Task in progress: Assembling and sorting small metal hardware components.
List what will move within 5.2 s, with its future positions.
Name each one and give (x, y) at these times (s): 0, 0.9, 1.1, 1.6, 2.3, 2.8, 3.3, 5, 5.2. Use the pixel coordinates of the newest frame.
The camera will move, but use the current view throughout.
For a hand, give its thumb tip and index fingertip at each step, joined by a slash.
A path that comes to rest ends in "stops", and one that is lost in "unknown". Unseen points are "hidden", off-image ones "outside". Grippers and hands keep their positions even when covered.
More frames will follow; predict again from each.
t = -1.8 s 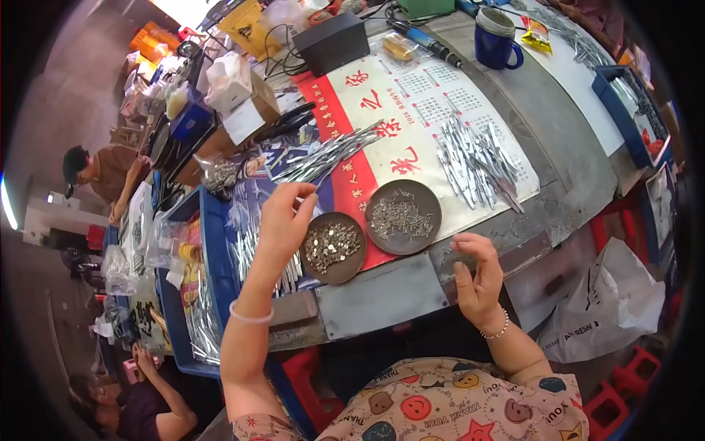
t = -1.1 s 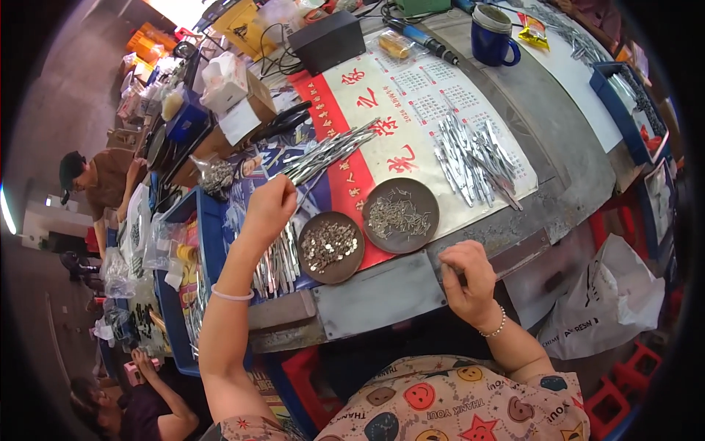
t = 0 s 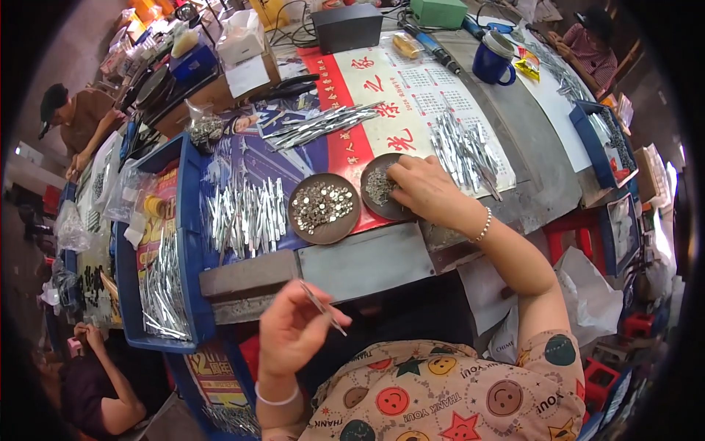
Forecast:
slim silver metal strip: (323, 309) (360, 318) (360, 310) (360, 296) (362, 297) (379, 299) (369, 313) (330, 326) (327, 324)
left hand: (327, 317)/(325, 298) (355, 317)/(365, 312) (352, 306)/(364, 307) (349, 291)/(361, 292) (349, 291)/(363, 293) (376, 298)/(376, 303) (368, 313)/(371, 317) (327, 334)/(336, 323) (322, 331)/(331, 320)
right hand: (400, 194)/(399, 180) (404, 168)/(408, 167) (404, 177)/(409, 176) (378, 270)/(385, 269) (370, 282)/(374, 276) (383, 288)/(384, 285) (372, 304)/(379, 294) (352, 226)/(343, 218) (339, 234)/(329, 228)

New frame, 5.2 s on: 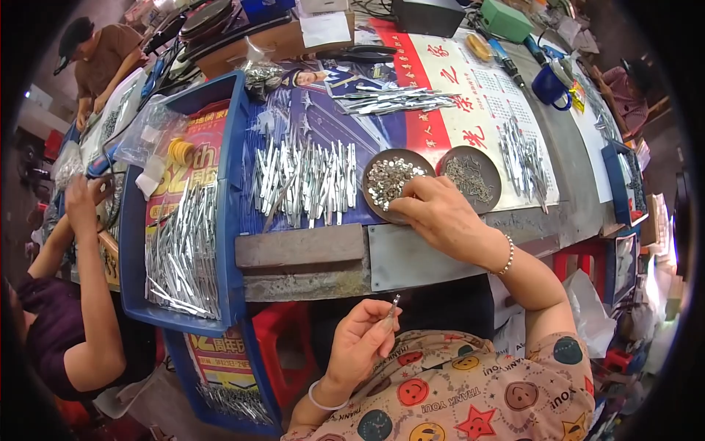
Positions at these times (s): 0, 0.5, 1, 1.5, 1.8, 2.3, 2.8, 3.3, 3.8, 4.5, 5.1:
slim silver metal strip: (391, 313) (403, 306) (412, 309) (412, 309) (412, 306) (438, 309) (441, 289) (446, 292) (456, 298) (462, 299) (447, 308)
left hand: (386, 321)/(395, 310) (401, 315)/(409, 303) (410, 319)/(416, 309) (409, 313)/(409, 299) (411, 317)/(413, 300) (432, 319)/(439, 302) (435, 306)/(436, 291) (439, 314)/(441, 299) (447, 321)/(451, 305) (454, 318)/(459, 307) (442, 323)/(444, 310)
right hand: (411, 217)/(400, 209) (413, 231)/(406, 216) (430, 255)/(436, 249) (427, 319)/(429, 312) (423, 318)/(428, 311) (440, 309)/(447, 293) (438, 297)/(444, 288) (440, 298)/(447, 296) (454, 303)/(459, 303) (470, 253)/(498, 213) (441, 314)/(445, 308)

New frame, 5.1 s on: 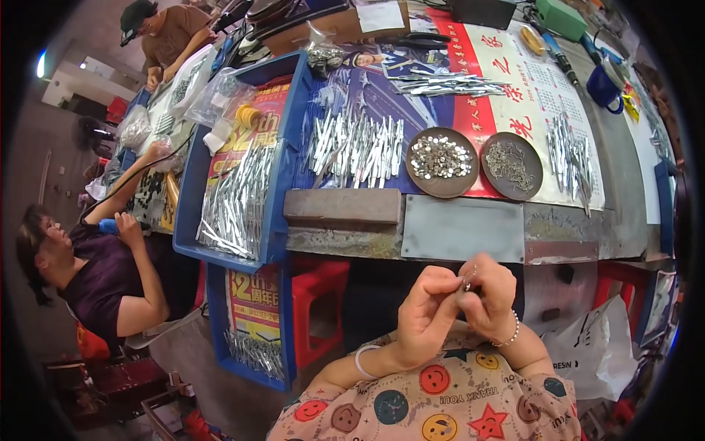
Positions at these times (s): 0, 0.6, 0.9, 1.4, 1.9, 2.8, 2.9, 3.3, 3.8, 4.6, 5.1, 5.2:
slim silver metal strip: (466, 284) (471, 278) (468, 278) (465, 276) (486, 278) hidden hidden hidden hidden hidden (457, 282) (448, 273)
left hand: (458, 299)/(461, 283) (458, 297)/(463, 282) (455, 297)/(460, 282) (454, 294)/(458, 276) (470, 296)/(476, 281) (436, 298)/(438, 272) (441, 298)/(444, 273) (465, 294)/(469, 274) (478, 294)/(482, 275) (468, 296)/(469, 279) (447, 294)/(447, 282) (442, 290)/(440, 276)
right hand: (459, 289)/(465, 284) (478, 256)/(477, 272) (473, 263)/(475, 275) (461, 269)/(466, 284) (484, 280)/(486, 291) (460, 271)/(460, 280) (462, 263)/(464, 279) (478, 268)/(482, 279) (495, 270)/(495, 280) (486, 269)/(499, 260) (470, 255)/(470, 242) (467, 260)/(471, 241)

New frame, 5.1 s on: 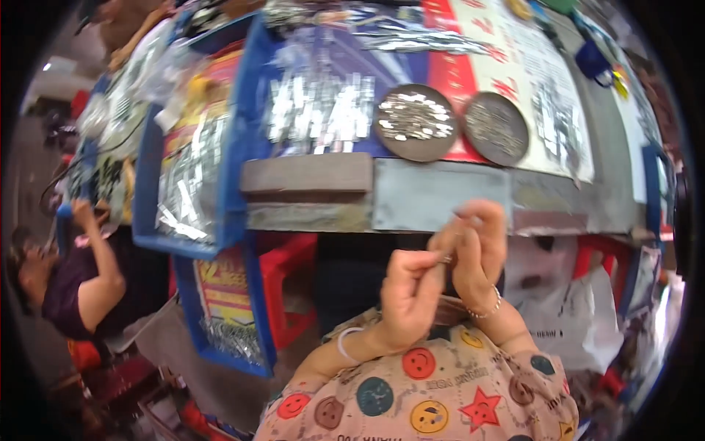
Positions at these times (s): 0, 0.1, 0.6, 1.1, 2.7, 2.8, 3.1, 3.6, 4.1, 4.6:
slim silver metal strip: (445, 258) (435, 248) (439, 240) (436, 265) (445, 250) (447, 251) (446, 254) (444, 258) (443, 263) (446, 248)
left hand: (435, 271)/(434, 258) (429, 267)/(427, 252) (431, 265)/(425, 257) (421, 273)/(432, 264) (436, 265)/(437, 243) (439, 265)/(442, 243) (445, 268)/(447, 245) (430, 275)/(427, 257) (424, 272)/(434, 259) (434, 267)/(433, 254)
right hand: (460, 227)/(460, 212) (458, 234)/(461, 211) (433, 246)/(449, 240) (445, 234)/(443, 255) (444, 246)/(452, 250) (449, 245)/(454, 250) (465, 241)/(462, 254) (432, 246)/(439, 256) (460, 231)/(449, 258) (443, 249)/(445, 253)

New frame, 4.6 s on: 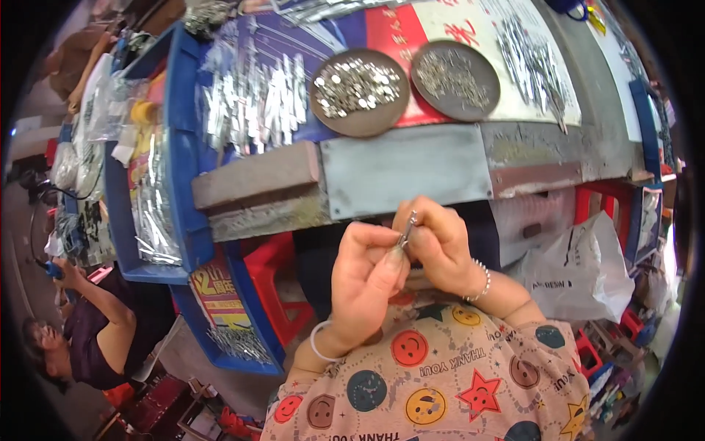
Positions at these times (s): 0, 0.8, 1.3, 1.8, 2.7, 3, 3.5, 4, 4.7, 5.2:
slim silver metal strip: (405, 234) (405, 253) (410, 229) (240, 91) hidden hidden hidden hidden hidden hidden
left hand: (394, 257)/(392, 242) (387, 265)/(392, 253) (388, 238)/(396, 218) (239, 101)/(234, 92) (426, 291)/(394, 178) (382, 287)/(349, 199) (368, 246)/(348, 219) (374, 211)/(355, 184) (370, 284)/(366, 259) (140, 289)/(142, 284)
right hand: (400, 237)/(406, 239) (426, 229)/(424, 244) (418, 219)/(413, 231) (382, 273)/(386, 263) (426, 348)/(335, 233) (449, 368)/(350, 253) (448, 268)/(429, 232) (434, 234)/(421, 231) (445, 176)/(435, 176) (464, 161)/(458, 168)

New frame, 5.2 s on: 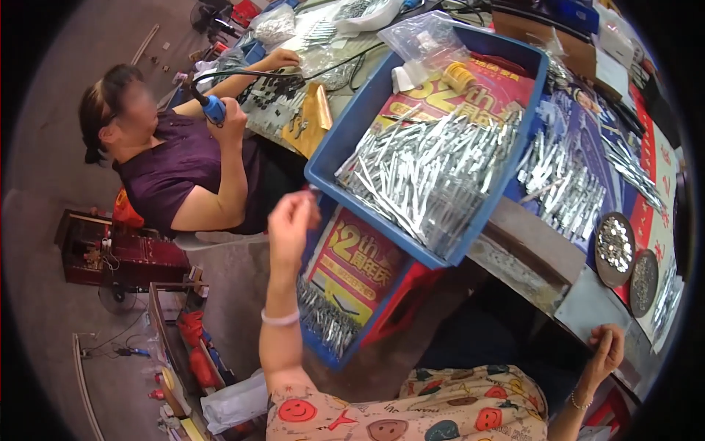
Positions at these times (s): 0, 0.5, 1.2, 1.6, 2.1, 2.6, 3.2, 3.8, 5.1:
small black plastic part: hidden hidden (356, 231) (509, 358) (534, 364) (540, 372) (539, 368) (531, 363) hidden
left hand: (312, 201)/(316, 199) (278, 123)/(269, 120) (331, 228)/(357, 207) (495, 354)/(514, 345) (523, 358)/(536, 359) (528, 373)/(537, 344) (532, 369)/(545, 343) (522, 363)/(528, 356) (380, 265)/(378, 264)
right hand: (608, 330)/(602, 331) (599, 349)/(594, 353) (604, 330)/(604, 327) (521, 361)/(521, 346) (542, 363)/(539, 365) (550, 377)/(546, 368) (551, 368)/(545, 364) (539, 364)/(533, 361) (473, 337)/(472, 338)

